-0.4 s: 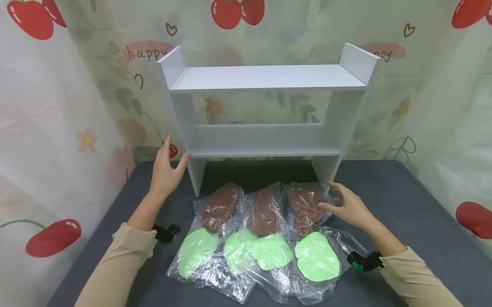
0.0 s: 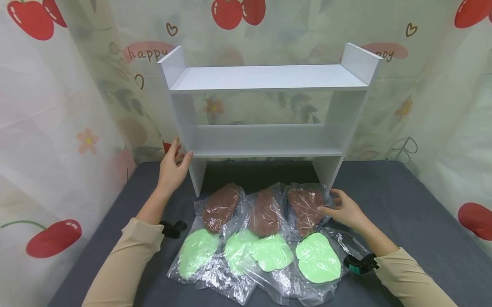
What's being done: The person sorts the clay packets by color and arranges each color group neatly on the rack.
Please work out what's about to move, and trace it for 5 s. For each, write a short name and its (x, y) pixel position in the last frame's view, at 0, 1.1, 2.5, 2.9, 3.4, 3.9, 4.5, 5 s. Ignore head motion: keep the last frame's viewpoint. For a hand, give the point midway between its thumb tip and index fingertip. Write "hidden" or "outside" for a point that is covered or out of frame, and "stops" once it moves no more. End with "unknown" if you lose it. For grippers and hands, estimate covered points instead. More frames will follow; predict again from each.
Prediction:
bagged brown clay: (306, 209) (306, 210) (303, 202) (295, 199) (283, 197) (272, 181) (258, 139) (238, 95)
right hand: (322, 197) (312, 203) (312, 188) (306, 185) (295, 183) (287, 170) (278, 129) (261, 89)

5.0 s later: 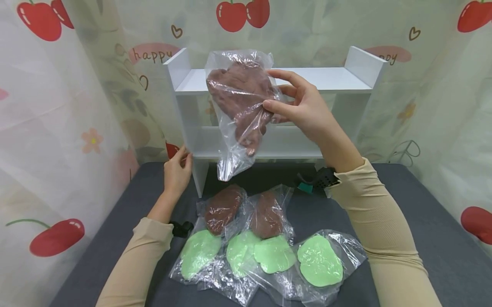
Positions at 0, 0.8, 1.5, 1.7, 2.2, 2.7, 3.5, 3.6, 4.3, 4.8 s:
bagged brown clay: (242, 96) (216, 79) (209, 81) stops
right hand: (265, 91) (235, 70) (224, 78) (221, 78) (227, 77) (239, 98) (266, 163) (270, 169) (281, 191) (278, 201)

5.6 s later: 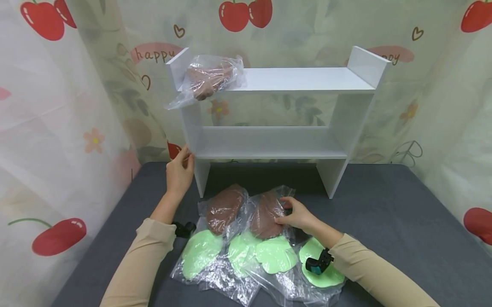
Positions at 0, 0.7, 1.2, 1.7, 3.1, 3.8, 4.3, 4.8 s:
bagged brown clay: (268, 216) (268, 216) (272, 209) (274, 206) (274, 197) (281, 171) (286, 147) (291, 121)
right hand: (277, 208) (278, 205) (282, 200) (284, 195) (288, 186) (297, 161) (304, 141) (309, 115)

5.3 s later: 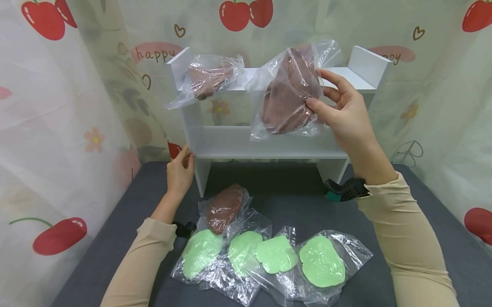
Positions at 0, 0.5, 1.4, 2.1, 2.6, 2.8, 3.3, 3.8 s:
bagged brown clay: (292, 94) (286, 78) (273, 77) stops
right hand: (310, 89) (302, 73) (287, 68) (287, 69) (298, 70) (303, 74) (311, 97) (295, 138)

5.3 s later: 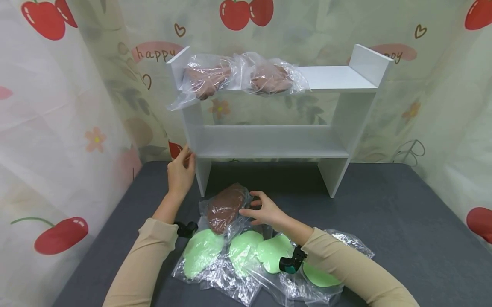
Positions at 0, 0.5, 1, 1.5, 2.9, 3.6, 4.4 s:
bagged brown clay: (226, 208) (226, 208) (226, 208) (226, 208) (230, 209) (239, 202) (248, 198)
right hand: (246, 199) (242, 199) (241, 201) (243, 200) (240, 208) (250, 200) (260, 198)

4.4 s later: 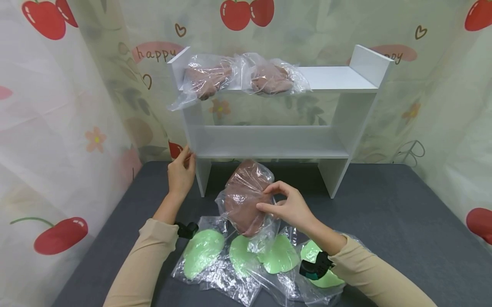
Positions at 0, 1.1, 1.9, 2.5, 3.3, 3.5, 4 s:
bagged brown clay: (248, 198) (271, 174) (294, 141) (314, 112) (337, 69) (337, 64) (331, 52)
right hand: (260, 198) (287, 179) (311, 153) (330, 127) (354, 80) (354, 72) (347, 56)

